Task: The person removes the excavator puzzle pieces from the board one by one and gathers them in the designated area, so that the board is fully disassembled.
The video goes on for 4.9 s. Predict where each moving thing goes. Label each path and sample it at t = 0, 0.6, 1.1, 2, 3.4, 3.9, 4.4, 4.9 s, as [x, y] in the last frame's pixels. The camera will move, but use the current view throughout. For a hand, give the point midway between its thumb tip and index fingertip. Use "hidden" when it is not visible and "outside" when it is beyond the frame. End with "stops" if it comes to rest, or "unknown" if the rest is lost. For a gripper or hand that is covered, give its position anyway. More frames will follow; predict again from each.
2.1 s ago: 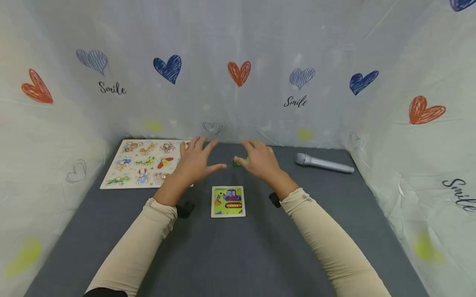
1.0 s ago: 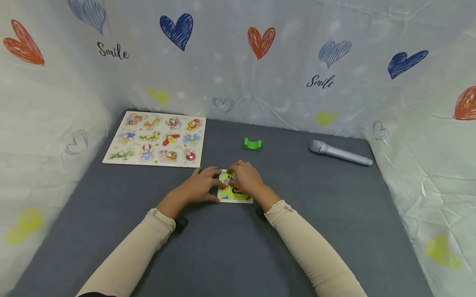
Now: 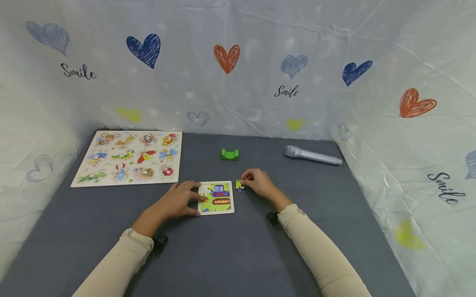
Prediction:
green jigsaw edge piece with cab window: [216, 189] [216, 189] [216, 189] [215, 188] [248, 185] [249, 186] hidden hidden
right hand: [239, 182] [235, 183] [208, 189] [211, 186] [246, 181] [246, 182] [218, 191] [218, 187]

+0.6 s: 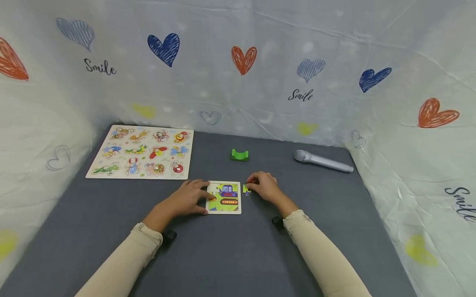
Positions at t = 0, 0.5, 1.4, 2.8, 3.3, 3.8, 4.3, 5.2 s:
green jigsaw edge piece with cab window: [225, 189] [225, 189] [223, 188] [257, 187] [258, 188] hidden hidden [260, 188]
green jigsaw corner piece with purple cab: [234, 189] [234, 189] [234, 189] [234, 189] [234, 189] [233, 188] [231, 187] [275, 187]
right hand: [244, 184] [218, 189] [220, 186] [255, 183] [256, 184] [227, 191] [227, 187] [272, 184]

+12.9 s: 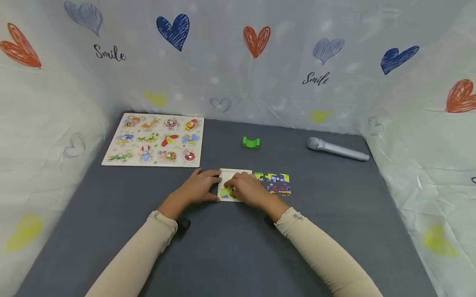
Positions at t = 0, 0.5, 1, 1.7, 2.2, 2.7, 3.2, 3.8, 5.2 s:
green jigsaw corner piece with blue patch: [225, 194] [228, 192] [261, 202] [262, 208] stops
green jigsaw edge piece with track: [236, 195] [236, 195] [236, 195] [236, 195] [236, 194] [248, 192] [276, 207] stops
green jigsaw corner piece with track: [246, 195] [246, 195] [246, 195] [246, 195] [246, 195] [246, 195] [246, 195] [246, 195] [292, 205]
right hand: [225, 191] [223, 187] [258, 195] [240, 191] [238, 193] [250, 189] [276, 203] [250, 190] [291, 197]

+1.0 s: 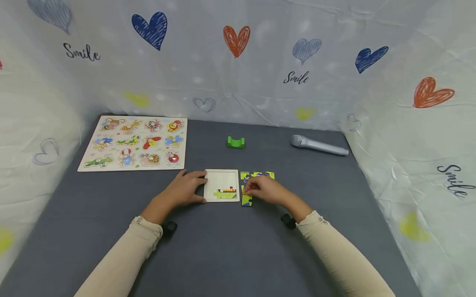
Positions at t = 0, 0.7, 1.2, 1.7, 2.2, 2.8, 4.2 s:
green jigsaw edge piece with track: [222, 195] [222, 195] [222, 194] [234, 192] [262, 205] stops
green jigsaw corner piece with track: [232, 194] [232, 194] [232, 194] [232, 194] [232, 194] [232, 194] [278, 202]
right hand: [244, 194] [226, 191] [224, 193] [236, 188] [262, 201] [236, 190] [276, 194]

